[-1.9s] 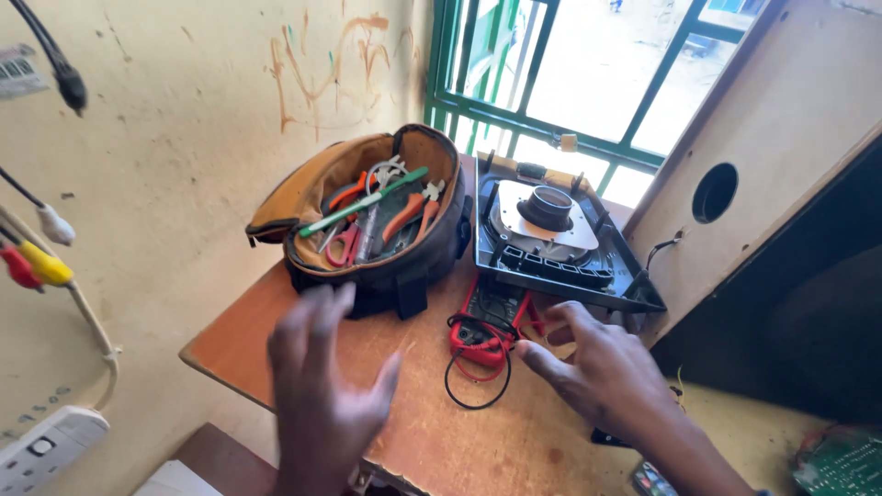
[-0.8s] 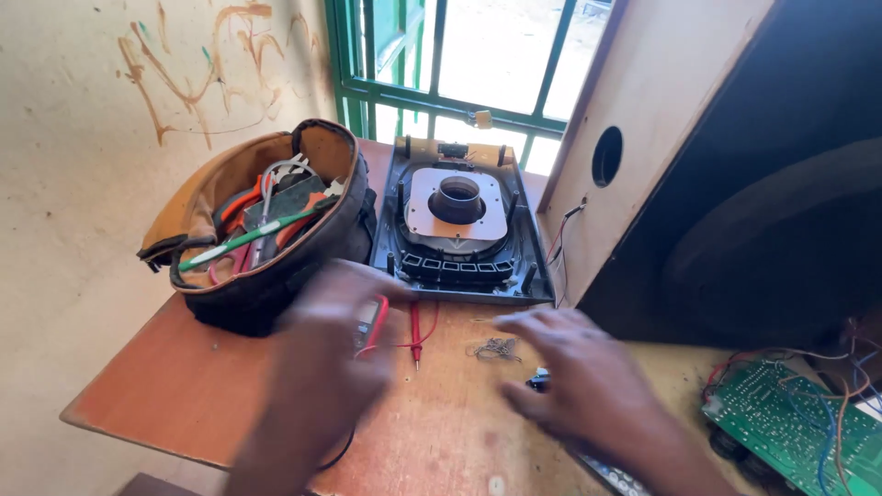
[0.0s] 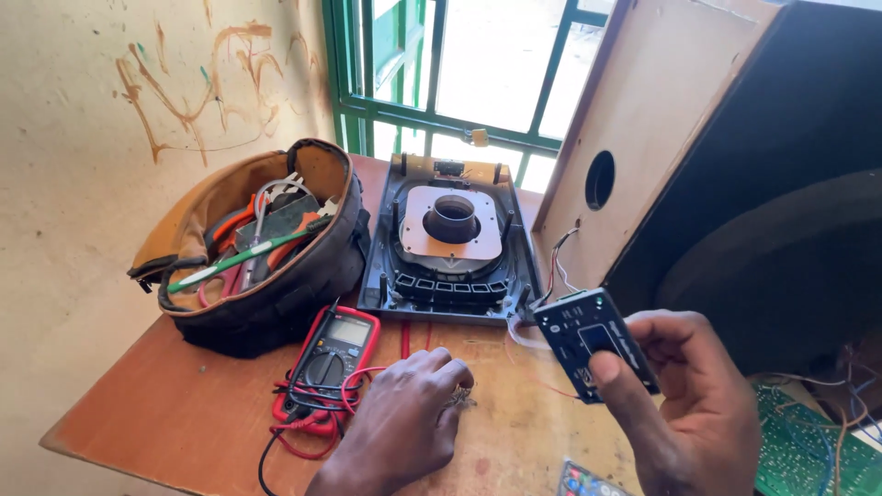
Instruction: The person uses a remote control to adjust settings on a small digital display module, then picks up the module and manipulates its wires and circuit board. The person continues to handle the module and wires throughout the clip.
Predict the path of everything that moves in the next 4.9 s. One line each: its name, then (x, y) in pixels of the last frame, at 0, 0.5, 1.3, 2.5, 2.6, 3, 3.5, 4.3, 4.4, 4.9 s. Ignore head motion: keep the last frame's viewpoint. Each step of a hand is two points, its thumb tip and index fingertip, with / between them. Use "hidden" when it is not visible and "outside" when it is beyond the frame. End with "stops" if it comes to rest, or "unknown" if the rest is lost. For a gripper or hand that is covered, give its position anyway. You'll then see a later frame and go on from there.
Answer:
black rectangular audio display module: (595, 344) (498, 386) (485, 416) (468, 419) (465, 410) stops
narrow black module with green circuit board and white wires: hidden hidden hidden hidden hidden hidden hidden outside outside (506, 422)
left hand: (454, 408)/(463, 393) (430, 383)/(445, 354) (470, 417)/(491, 383) (424, 490)/(426, 452) outside outside (340, 480)/(333, 493) outside outside (503, 402)/(491, 384)
right hand: (594, 360)/(617, 340) (500, 399)/(514, 384) (501, 436)/(498, 399) (488, 452)/(487, 416) (436, 495)/(439, 477) outside outside/(333, 474) outside outside (514, 420)/(488, 415)

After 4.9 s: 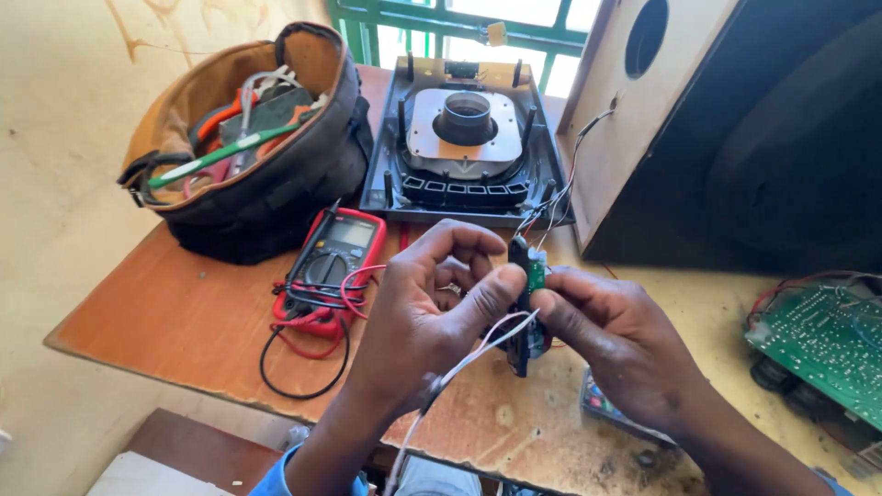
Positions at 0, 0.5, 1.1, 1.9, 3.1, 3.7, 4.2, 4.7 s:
narrow black module with green circuit board and white wires: (525, 306) (536, 304) (516, 298) (447, 232) (531, 314) (549, 321) (529, 326) (526, 321)
left hand: (521, 277)/(508, 263) (540, 292)/(545, 260) (508, 285)/(519, 243) (426, 233)/(462, 209) (525, 311)/(524, 258) (534, 300)/(532, 273) (535, 314)/(541, 292) (530, 313)/(549, 313)
right hand: (535, 305)/(504, 307) (559, 284)/(547, 319) (538, 336)/(559, 333) (621, 347)/(582, 312) (575, 325)/(572, 322) (594, 339)/(589, 314) (588, 315)/(579, 326) (571, 331)/(561, 292)

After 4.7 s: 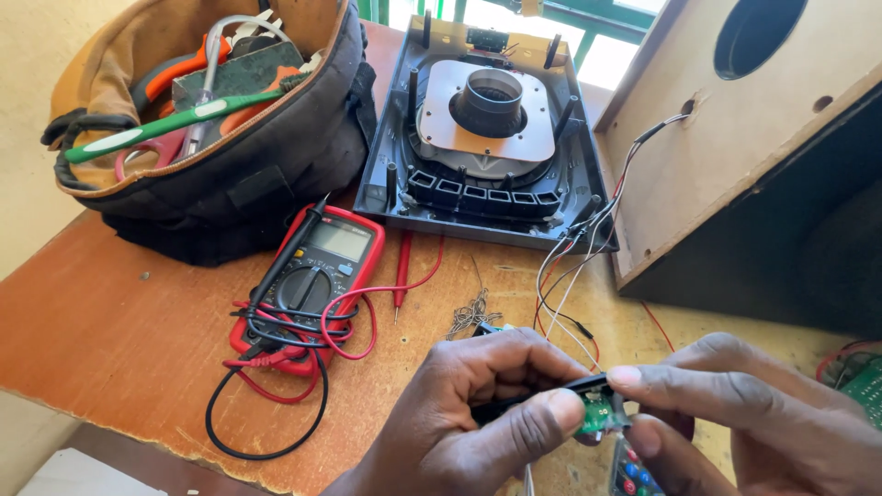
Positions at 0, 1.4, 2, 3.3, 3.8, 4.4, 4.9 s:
narrow black module with green circuit board and white wires: (565, 405) (551, 444) (550, 375) (535, 380) (297, 311) (287, 328) (441, 363)
clear-handled tester screwdriver: (200, 113) (200, 113) (200, 113) (200, 113) (200, 113) (170, 6) (535, 319)
left hand: (578, 406)/(597, 397) (564, 396)/(560, 436) (506, 314)/(575, 361) (573, 409)/(531, 377) (279, 312)/(299, 282) (304, 318)/(299, 306) (410, 379)/(456, 325)
right hand: (625, 427)/(617, 371) (602, 405)/(598, 406) (629, 363)/(596, 355) (577, 390)/(566, 398) (308, 65)/(345, 134) outside (538, 336)/(526, 350)

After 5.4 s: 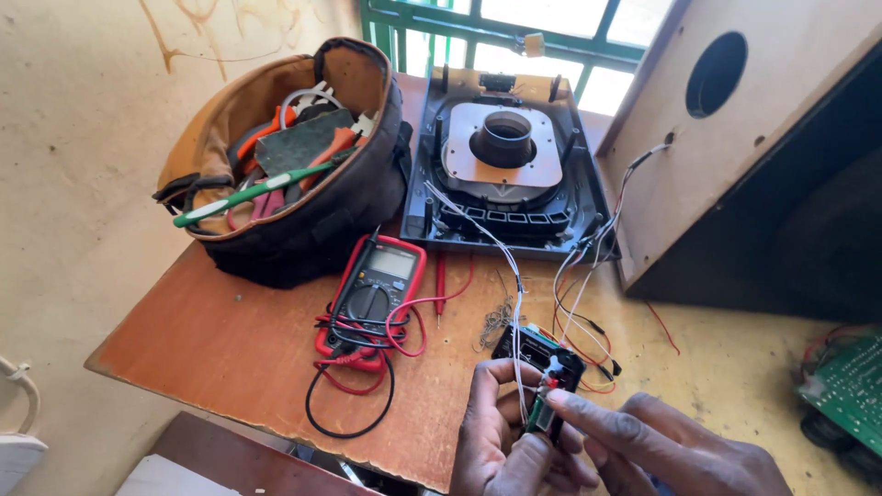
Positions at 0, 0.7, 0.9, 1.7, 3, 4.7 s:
narrow black module with green circuit board and white wires: (546, 406) (530, 423) (531, 422) (532, 414) (532, 404) (576, 413)
clear-handled tester screwdriver: (566, 369) (577, 433) (588, 438) (554, 410) hidden hidden
left hand: (548, 426)/(540, 384) (515, 386)/(561, 363) (515, 391)/(544, 360) (512, 378)/(562, 366) (510, 370)/(548, 350) (552, 395)/(578, 383)
right hand: (598, 441)/(558, 389) (583, 444)/(549, 401) (575, 445)/(545, 402) (566, 441)/(542, 394) (555, 423)/(535, 374) (640, 307)/(617, 300)

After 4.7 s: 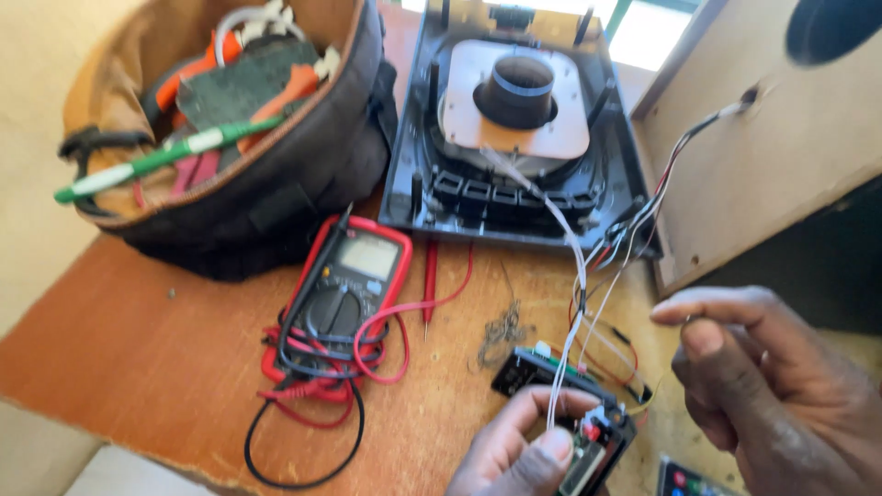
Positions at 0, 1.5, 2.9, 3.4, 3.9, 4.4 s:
narrow black module with green circuit board and white wires: (593, 452) (521, 376) (562, 404) (602, 414) (579, 417) (586, 421)
clear-handled tester screwdriver: hidden (774, 324) hidden hidden (737, 448) (735, 446)
left hand: (564, 432)/(595, 407) (497, 389)/(500, 362) (591, 404)/(562, 372) (603, 369)/(602, 406) (589, 407)/(592, 399) (568, 398)/(601, 408)
right hand: (695, 329)/(659, 312) (657, 314)/(687, 303) (595, 407)/(585, 391) (578, 434)/(562, 409) (608, 443)/(595, 416) (615, 447)/(600, 419)

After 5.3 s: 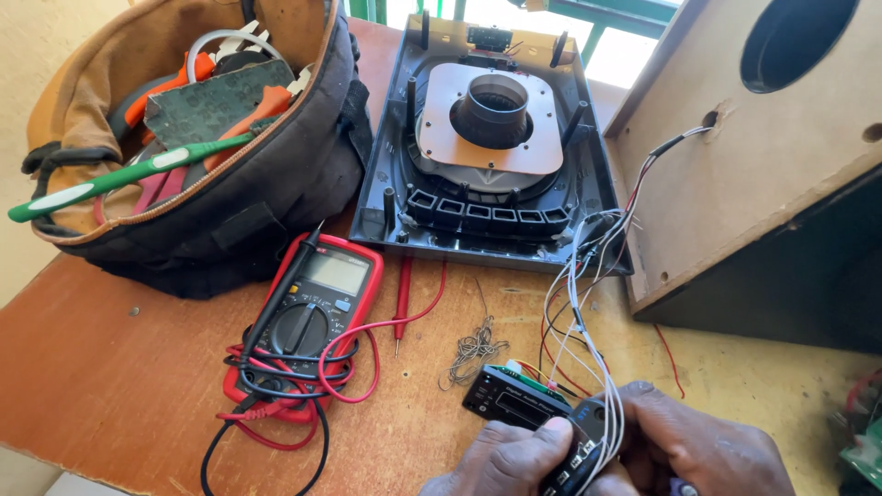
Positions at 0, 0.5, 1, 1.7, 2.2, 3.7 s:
narrow black module with green circuit board and white wires: (579, 449) (538, 450) (593, 440) (586, 446) (598, 455) (563, 458)
clear-handled tester screwdriver: (682, 488) (702, 470) (722, 467) (719, 443) (707, 436) outside
right hand: (576, 495)/(559, 455) (603, 468)/(572, 443) (639, 470)/(594, 436) (612, 455)/(602, 450) (604, 445)/(604, 451) (610, 464)/(598, 453)

